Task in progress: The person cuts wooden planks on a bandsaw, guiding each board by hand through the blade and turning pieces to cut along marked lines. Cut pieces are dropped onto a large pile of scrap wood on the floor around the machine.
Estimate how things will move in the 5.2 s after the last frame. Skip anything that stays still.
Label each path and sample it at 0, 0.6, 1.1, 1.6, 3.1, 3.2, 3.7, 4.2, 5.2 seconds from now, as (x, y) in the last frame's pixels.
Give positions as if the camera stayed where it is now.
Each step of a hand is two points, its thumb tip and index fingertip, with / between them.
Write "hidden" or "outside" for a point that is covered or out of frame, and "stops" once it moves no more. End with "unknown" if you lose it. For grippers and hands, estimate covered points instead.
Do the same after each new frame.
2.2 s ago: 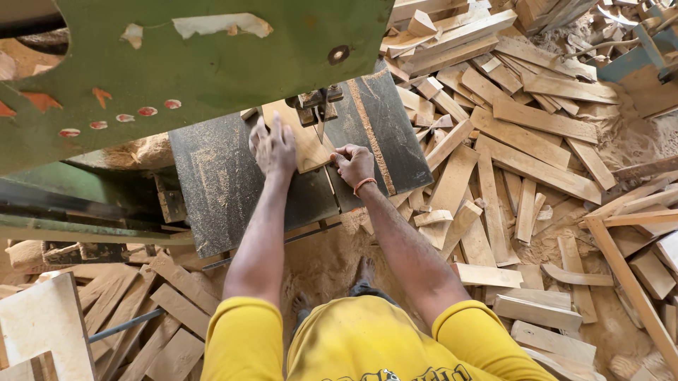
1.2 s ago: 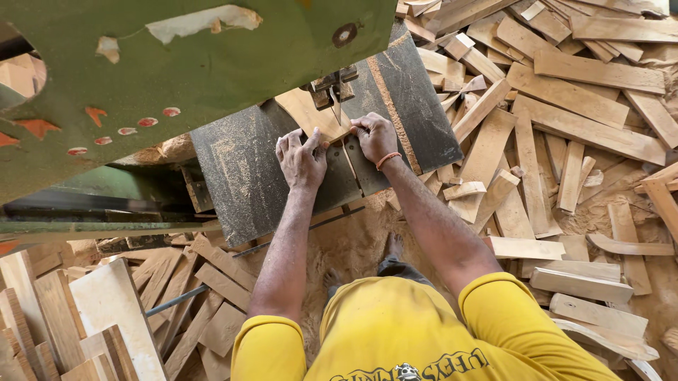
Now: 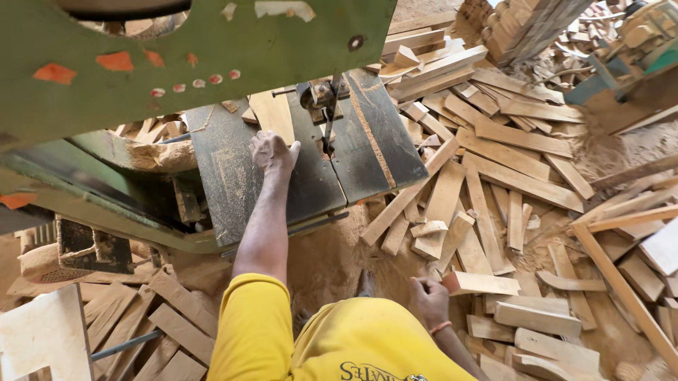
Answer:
curved wooden piece: (272, 114) (300, 189) (338, 302) outside hidden hidden hidden hidden hidden
left hand: (301, 141)/(269, 136) (316, 276)/(293, 255) (365, 334)/(359, 313) (351, 317)/(353, 302) (372, 329)/(369, 313) (352, 328)/(345, 312) outside outside outside
right hand: (411, 275)/(411, 279) (356, 282)/(355, 268) (370, 320)/(361, 322) outside outside (409, 364)/(409, 356) (429, 312)/(429, 316) (374, 301)/(378, 295) (312, 316)/(315, 301)

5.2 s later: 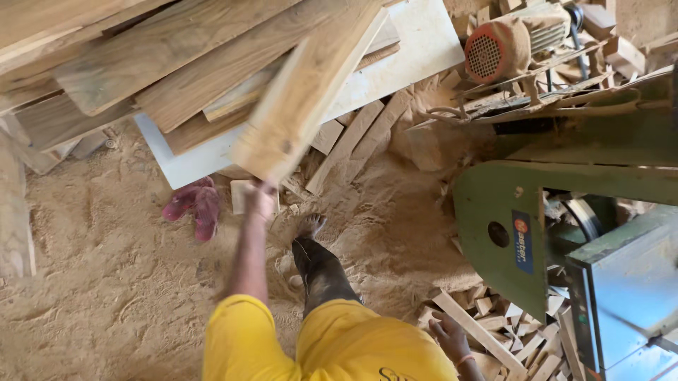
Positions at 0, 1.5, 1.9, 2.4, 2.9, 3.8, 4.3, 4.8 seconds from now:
wide wooden plank with a knot: (309, 90) outside outside outside outside outside outside outside
left hand: (277, 165)/(264, 155) (517, 325)/(525, 302) (496, 320)/(524, 302) (521, 321)/(536, 299) (523, 324)/(537, 300) (530, 320)/(544, 297) stops
right hand: (421, 307)/(425, 299) outside outside outside outside outside outside outside

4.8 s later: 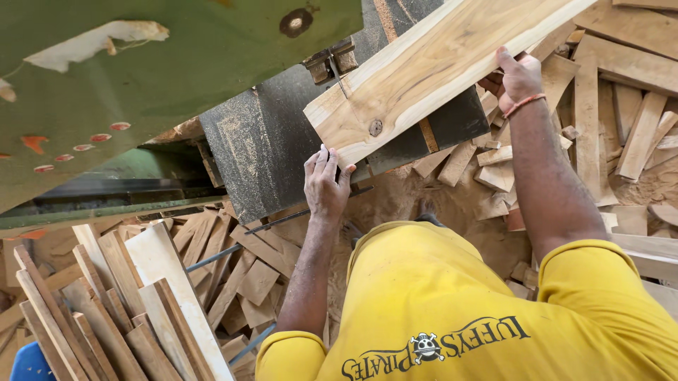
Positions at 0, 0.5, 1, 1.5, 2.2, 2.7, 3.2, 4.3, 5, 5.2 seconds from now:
wide wooden plank with a knot: (445, 66) (438, 58) (446, 49) (442, 43) (432, 14) (473, 28) (466, 144) (428, 183) (424, 183) (423, 183)
small wooden end offcut: hidden hidden hidden hidden (312, 85) (286, 76) stops
left hand: (354, 165)/(332, 149) (348, 155)/(325, 139) (345, 154)/(324, 138) (339, 142)/(318, 126) (326, 109)/(309, 94) (283, 102)/(278, 98) (423, 170)/(445, 169) (372, 162)/(345, 137) (365, 165)/(342, 140) (364, 165)/(340, 140)
right hand: (499, 41)/(493, 39) (493, 33)/(492, 35) (494, 39)/(491, 36) (487, 26)/(485, 26) outside (500, 32)/(514, 25) (474, 194)/(473, 187) (488, 261)/(492, 246) (483, 259)/(497, 245) (481, 258)/(493, 246)

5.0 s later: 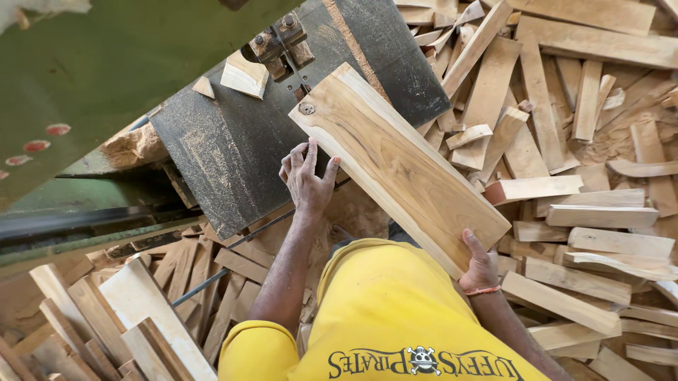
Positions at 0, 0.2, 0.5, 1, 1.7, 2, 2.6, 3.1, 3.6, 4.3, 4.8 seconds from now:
wide wooden plank with a knot: (398, 169) (397, 170) (396, 168) (392, 165) (387, 156) (385, 154) (379, 146) (377, 136) (370, 125) (361, 124) (357, 119)
left hand: (339, 160)/(311, 140) (337, 161)/(310, 140) (336, 159)/(309, 140) (332, 154)/(306, 135) (327, 145)/(302, 129) (325, 141)/(302, 127) (332, 144)/(306, 125) stops
right hand: (466, 234)/(476, 219) (464, 233)/(473, 220) (463, 230)/(468, 220) (457, 227)/(462, 214) (450, 218)/(456, 207) (448, 214)/(454, 206) (441, 205)/(446, 196) (437, 195)/(446, 185) (447, 173)/(442, 155) (433, 164)/(432, 138) (426, 161)/(426, 134)

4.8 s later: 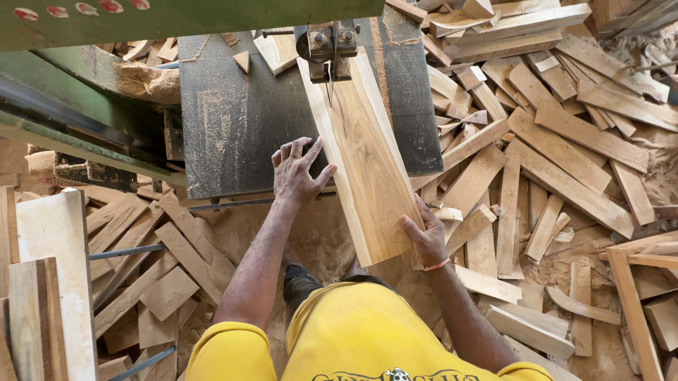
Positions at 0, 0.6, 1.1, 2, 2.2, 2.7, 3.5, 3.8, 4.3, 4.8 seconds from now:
wide wooden plank with a knot: (360, 157) (360, 150) (357, 141) (356, 130) (354, 127) (352, 124) (348, 122) (351, 119) stops
left hand: (335, 169)/(317, 141) (334, 168)/(317, 139) (333, 166)/(316, 139) (332, 166)/(315, 140) (331, 165)/(315, 140) (330, 165)/(315, 141) (327, 166)/(311, 143) (347, 207)/(319, 168) (352, 215)/(322, 176) (347, 208)/(317, 168)
right hand: (404, 218)/(412, 196) (398, 211)/(407, 188) (395, 203)/(403, 182) (389, 190)/(398, 169) (388, 187)/(397, 167) (385, 181)/(394, 161) (378, 169)/(388, 156) (375, 173)/(388, 158) (380, 206)/(396, 169) (374, 201)/(392, 162)

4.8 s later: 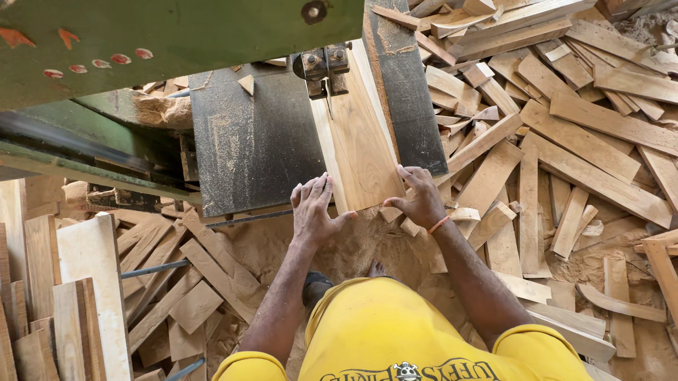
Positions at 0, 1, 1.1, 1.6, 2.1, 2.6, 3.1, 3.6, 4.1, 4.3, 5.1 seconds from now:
wide wooden plank with a knot: (355, 125) (351, 113) (350, 113) (347, 107) (347, 104) (347, 105) (346, 102) (343, 98) (340, 98) (340, 98) (340, 86)
left hand: (357, 214)/(326, 178) (348, 199)/(318, 160) (348, 197)/(318, 159) (343, 189)/(315, 150) (339, 180)/(311, 141) (338, 179)/(313, 139) (335, 168)/(310, 129) (331, 159)/(308, 123) (327, 153)/(305, 120) (325, 149)/(303, 118) (309, 114)/(300, 98)
right hand: (384, 206)/(400, 165) (374, 190)/(392, 150) (373, 188)/(391, 149) (369, 178)/(389, 141) (365, 169)/(386, 134) (369, 170)/(386, 137) (365, 161)/(383, 128) (361, 153)/(380, 121) (356, 146)/(377, 115) (354, 143)/(375, 112) (346, 118)/(359, 93)

